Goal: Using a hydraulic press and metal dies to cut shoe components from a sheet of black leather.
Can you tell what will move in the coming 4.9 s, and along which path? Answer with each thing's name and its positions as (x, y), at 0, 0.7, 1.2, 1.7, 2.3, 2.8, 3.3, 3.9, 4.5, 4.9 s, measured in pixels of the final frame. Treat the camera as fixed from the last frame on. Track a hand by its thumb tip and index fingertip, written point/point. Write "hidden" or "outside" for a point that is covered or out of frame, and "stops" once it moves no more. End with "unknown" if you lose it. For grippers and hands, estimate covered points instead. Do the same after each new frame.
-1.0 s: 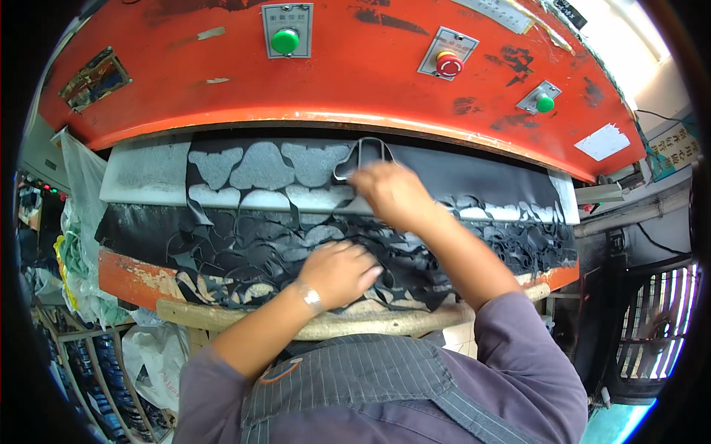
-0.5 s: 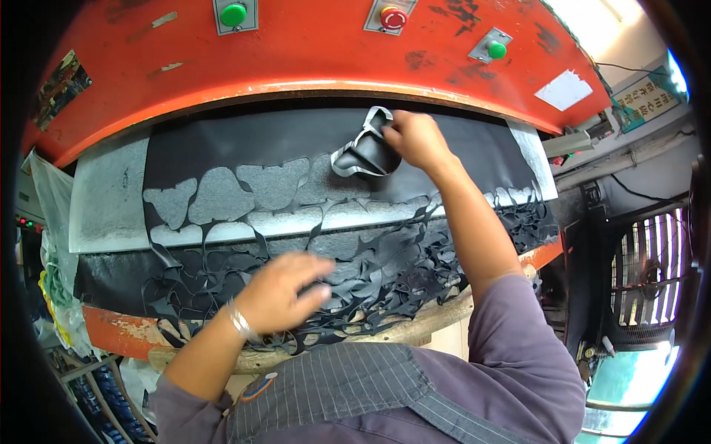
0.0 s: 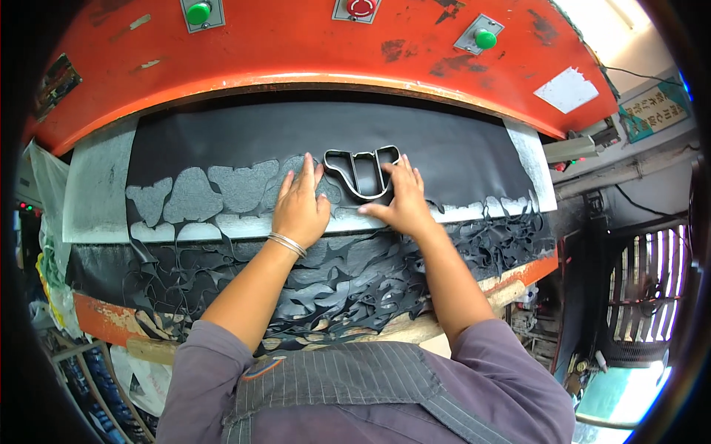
metal cutting die: (362, 172) (365, 180) (379, 207) (373, 195) (365, 180) (399, 155) (418, 171) (419, 184) (454, 218) (454, 218)
sliding press table with handle bar: (317, 231) (317, 231) (317, 231) (319, 224) (321, 224) (345, 229) (345, 229) (345, 229) (345, 229) (334, 232)
left hand: (320, 197)/(306, 153) (320, 205)/(305, 164) (178, 152)/(181, 158) (379, 339)/(367, 334) (405, 308)/(393, 303) (410, 255)/(409, 238) (379, 199)/(361, 164) (389, 209)/(374, 178) (145, 124)/(153, 150) (386, 341)/(376, 334)
right hand: (362, 207)/(389, 164) (360, 213)/(385, 181) (505, 138)/(521, 133) (392, 346)/(393, 321) (368, 206)/(353, 200) (403, 141)/(401, 135) (433, 199)/(435, 165) (439, 215)/(442, 179) (521, 135)/(532, 134) (390, 343)/(388, 321)

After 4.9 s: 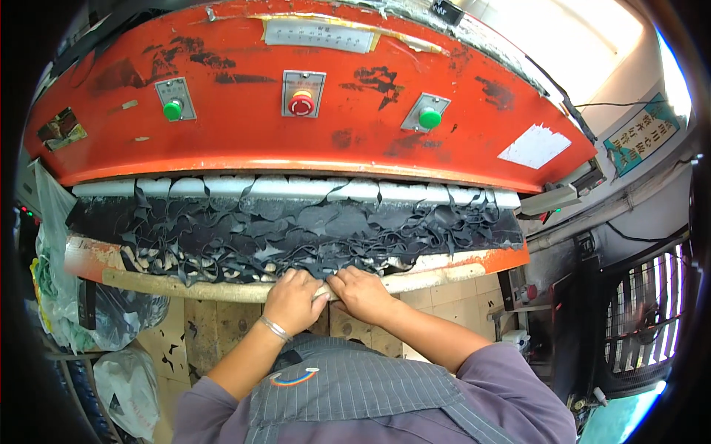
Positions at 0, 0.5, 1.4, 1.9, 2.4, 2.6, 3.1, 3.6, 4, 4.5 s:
metal cutting die: (355, 154) (355, 154) (395, 154) (394, 164) (399, 159) (397, 162) (394, 169) (391, 175) (399, 167) (419, 229)
sliding press table with handle bar: (300, 216) (300, 212) (327, 210) (327, 210) (327, 210) (327, 210) (323, 218) (333, 209) (322, 215) (322, 215)
left hand: (324, 296)/(316, 289) (328, 290)/(317, 288) (363, 178)/(351, 149) (365, 185)/(356, 152) (193, 88)/(195, 94) (167, 97)/(168, 114) (351, 284)/(345, 285) (354, 271)/(348, 272) (395, 218)/(392, 207) (450, 246)/(400, 212)
right hand: (334, 308)/(331, 282) (341, 208)/(340, 204) (390, 186)/(409, 162) (389, 194)/(411, 171) (401, 134)/(424, 109) (407, 116)/(430, 108) (386, 299)/(384, 275) (372, 171)/(368, 170) (387, 156)/(382, 154) (439, 243)/(424, 238)

